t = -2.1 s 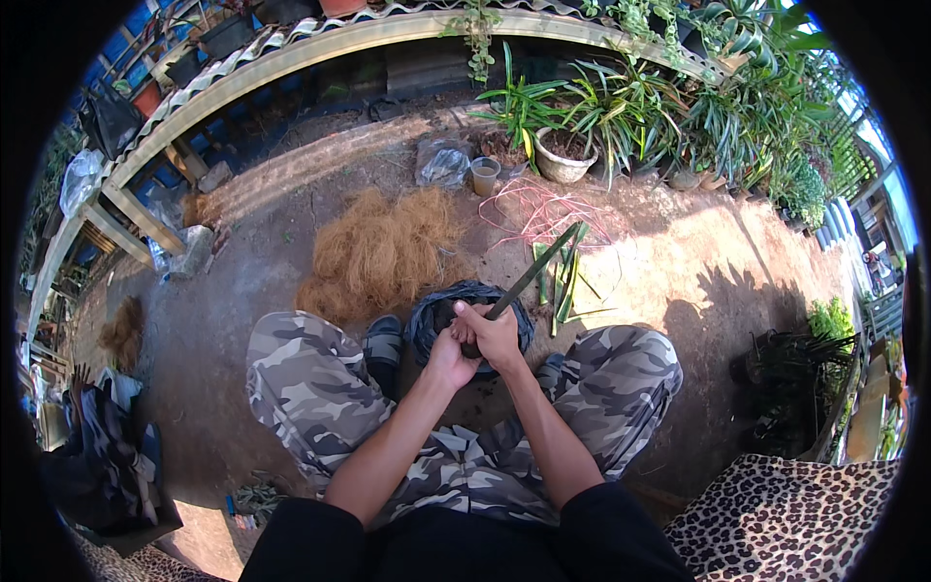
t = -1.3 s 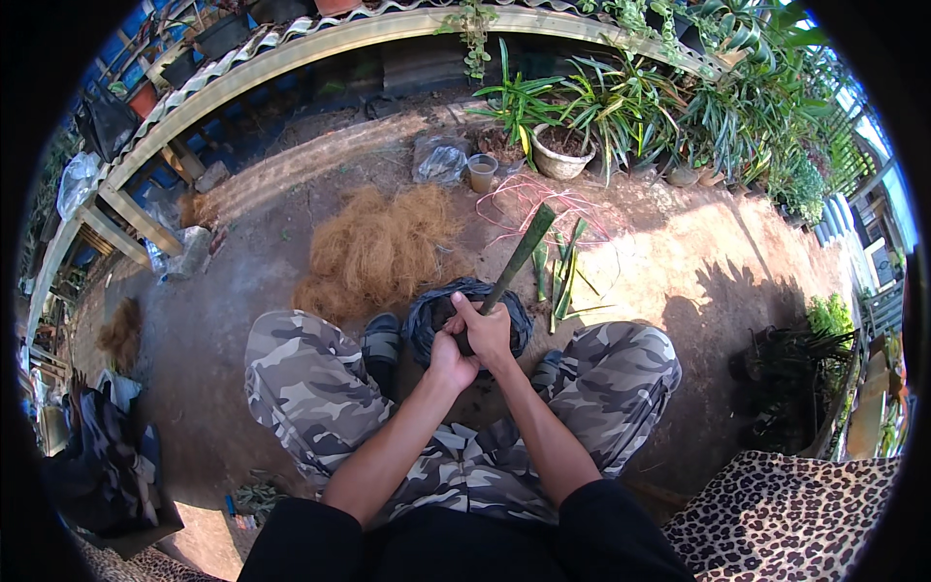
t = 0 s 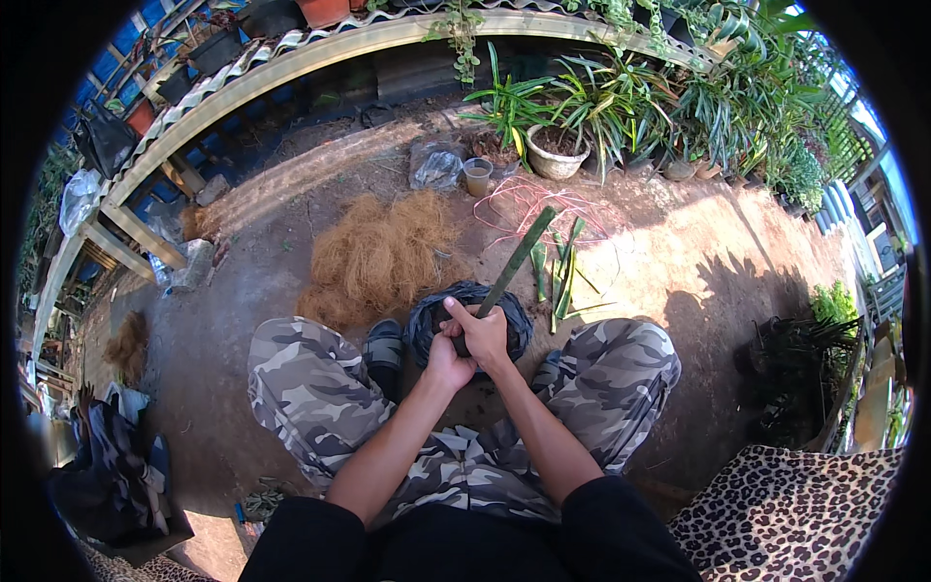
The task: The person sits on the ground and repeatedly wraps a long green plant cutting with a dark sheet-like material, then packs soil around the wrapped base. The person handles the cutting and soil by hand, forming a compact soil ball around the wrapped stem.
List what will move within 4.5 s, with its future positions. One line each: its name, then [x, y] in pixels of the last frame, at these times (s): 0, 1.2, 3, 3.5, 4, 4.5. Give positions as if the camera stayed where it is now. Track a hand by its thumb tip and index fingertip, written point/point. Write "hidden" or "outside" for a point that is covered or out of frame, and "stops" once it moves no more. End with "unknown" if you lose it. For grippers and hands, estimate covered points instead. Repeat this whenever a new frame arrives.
green plant cutting with soil ball: [498, 290] [405, 288] [410, 296] [410, 291] [410, 292] [407, 275]
left hand: [451, 318]/[445, 327] [402, 303]/[418, 305] [414, 313]/[430, 314] [413, 310]/[429, 311] [414, 310]/[430, 311] [415, 295]/[433, 297]
right hand: [449, 300]/[452, 327] [462, 362]/[452, 327] [475, 324]/[475, 328] [472, 329]/[478, 330] [478, 317]/[473, 330] [478, 321]/[470, 321]

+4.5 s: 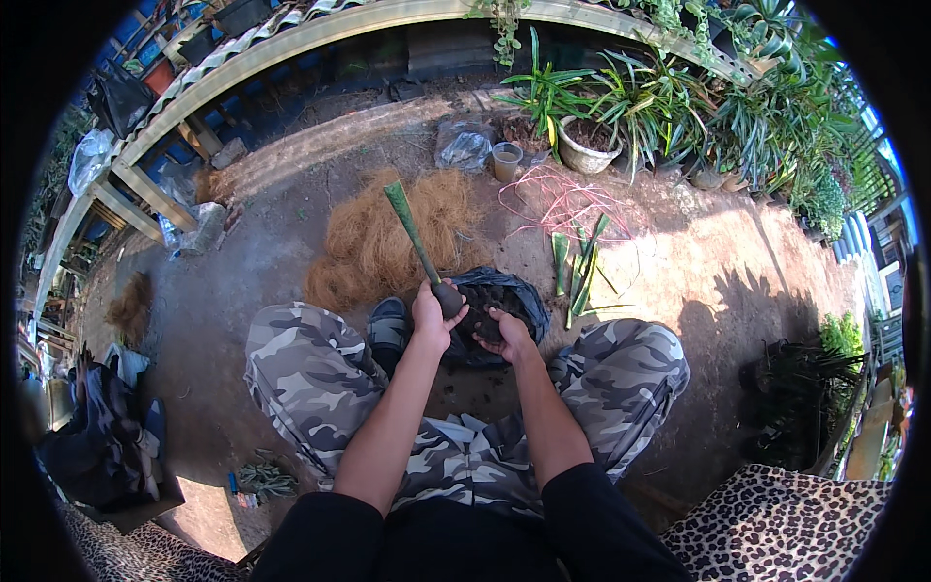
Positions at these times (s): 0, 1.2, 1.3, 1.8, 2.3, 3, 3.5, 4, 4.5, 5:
clump of dark soil: [489, 329] [498, 332] [499, 333] [492, 325] [493, 326] [500, 326] [501, 328] [503, 322] [505, 317] [509, 310]
right hand: [491, 310]/[482, 310] [511, 300]/[496, 319] [511, 302]/[497, 322] [495, 302]/[485, 318] [499, 307]/[488, 316] [515, 300]/[495, 314] [509, 297]/[499, 319] [501, 294]/[498, 311] [523, 292]/[499, 307] [526, 284]/[503, 295]

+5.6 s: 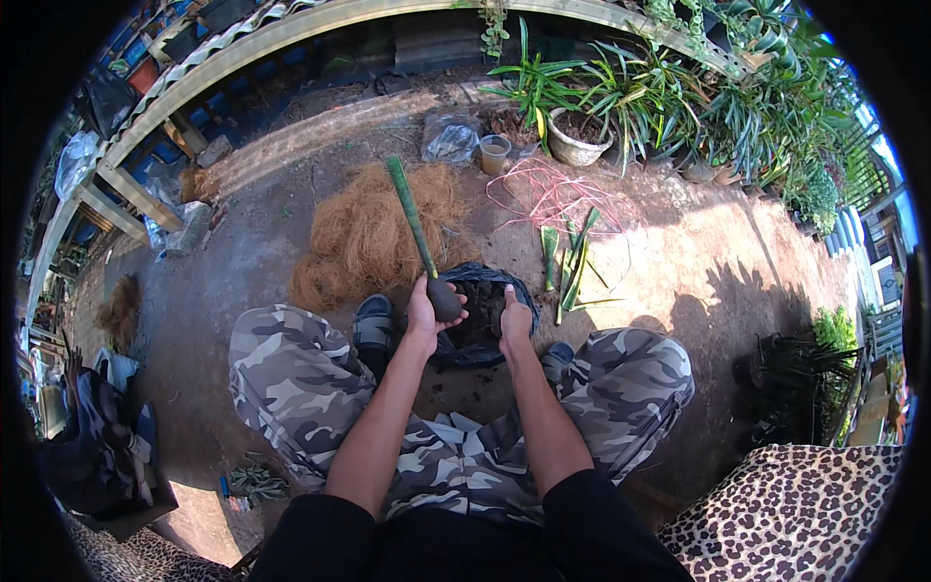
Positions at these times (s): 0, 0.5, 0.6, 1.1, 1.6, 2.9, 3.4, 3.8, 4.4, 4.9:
green plant cutting with soil ball: [423, 250] [421, 253] [421, 253] [432, 251] [440, 252] [434, 250] [434, 250] [475, 251] [500, 256] [507, 266]
clump of dark soil: [500, 314] [497, 315] [498, 314] [491, 288] [490, 288] [497, 273] [462, 294] hidden hidden hidden
left hand: [422, 274]/[453, 289] [419, 275]/[452, 290] [418, 275]/[451, 289] [424, 273]/[450, 284] [431, 274]/[455, 287] [424, 273]/[453, 281] [436, 272]/[451, 273] [459, 284]/[470, 284] [469, 289]/[472, 286] [452, 299]/[452, 284]
right hand: [510, 285]/[497, 303] [500, 283]/[486, 299] [502, 283]/[488, 298] [496, 284]/[491, 278] [503, 276]/[491, 277] [496, 274]/[497, 266] [446, 295]/[456, 271] [468, 273]/[467, 271] [490, 272]/[467, 271] [470, 283]/[469, 297]

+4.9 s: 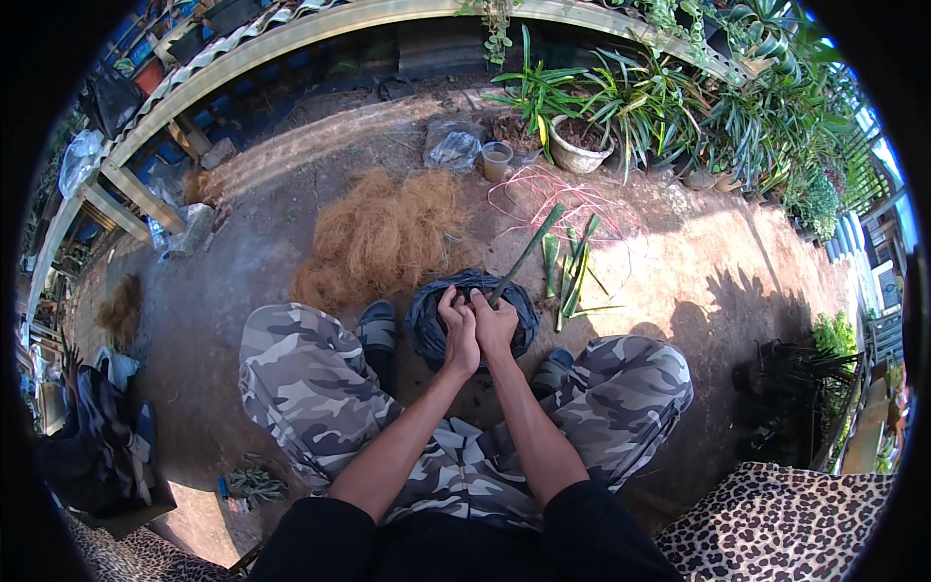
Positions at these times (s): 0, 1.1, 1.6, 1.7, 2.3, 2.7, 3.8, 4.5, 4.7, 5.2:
green plant cutting with soil ball: [511, 274] [483, 260] [462, 263] [466, 265] [470, 266] [474, 265] [465, 267] stops
left hand: [456, 306]/[457, 291] [429, 283]/[456, 283] [444, 279]/[467, 295] stops
right hand: [475, 290]/[473, 303] [474, 297]/[463, 285] [460, 309]/[460, 290] [460, 310]/[458, 293] [465, 307]/[459, 293] [462, 307]/[461, 288] [464, 304]/[460, 294] [452, 316]/[453, 290] [452, 315]/[454, 291] [458, 310]/[457, 292]

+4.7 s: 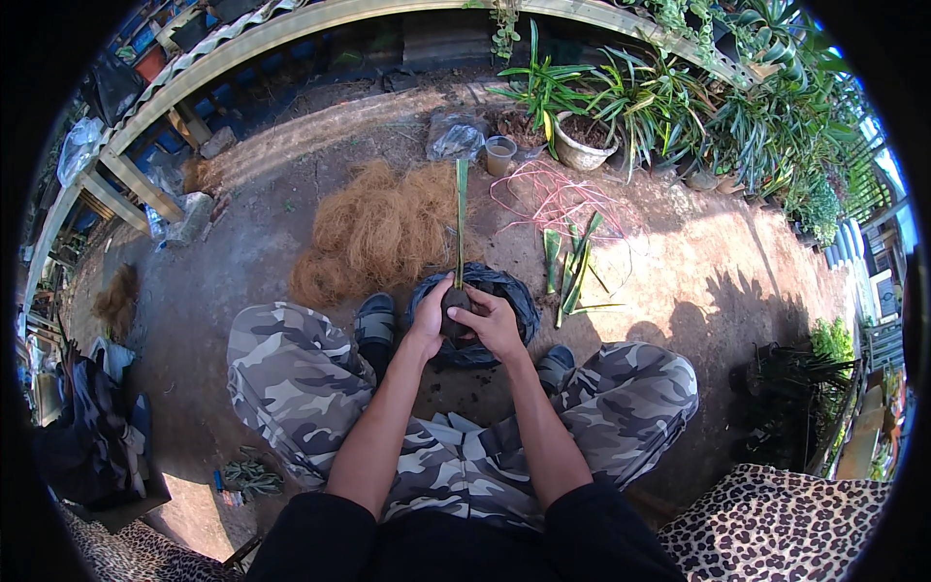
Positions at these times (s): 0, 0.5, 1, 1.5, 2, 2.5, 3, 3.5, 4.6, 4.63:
green plant cutting with soil ball: [460, 259] [463, 261] [457, 260] [451, 259] [453, 258] [462, 259] [491, 255] [502, 257] [495, 265] [494, 265]
left hand: [447, 278]/[462, 288] [447, 278]/[470, 291] [444, 275]/[466, 292] [440, 274]/[458, 286] [443, 275]/[460, 288] [445, 275]/[466, 286] [488, 303]/[489, 285] [491, 309]/[489, 284] [486, 305]/[487, 298] [485, 304]/[486, 298]
right hand: [452, 310]/[454, 286] [458, 306]/[458, 287] [453, 315]/[453, 283] [443, 325]/[451, 280] [446, 319]/[453, 282] [460, 306]/[459, 283] [511, 278]/[482, 277] [511, 282]/[484, 276] [503, 293]/[476, 288] [503, 293]/[475, 288]

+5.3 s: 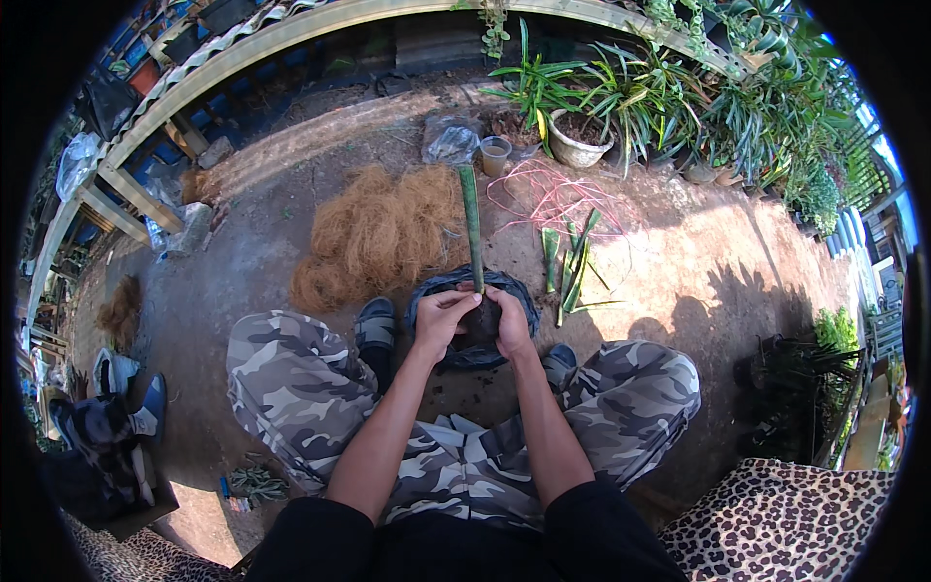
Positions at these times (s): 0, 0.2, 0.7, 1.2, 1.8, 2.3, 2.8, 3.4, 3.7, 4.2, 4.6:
left hand: [476, 298]/[477, 296] [481, 303]/[480, 293] [487, 314]/[486, 288] [472, 301]/[475, 280] [469, 296]/[472, 281] [465, 290]/[472, 287] [472, 304]/[477, 285] [474, 311]/[477, 283] [472, 308]/[477, 282] stops
right hand: [493, 291]/[466, 286] [495, 289]/[470, 284] [500, 285]/[476, 281] [485, 300]/[473, 277] [483, 300]/[473, 277] [477, 311]/[468, 279] [484, 317]/[472, 279] [490, 310]/[477, 277] stops

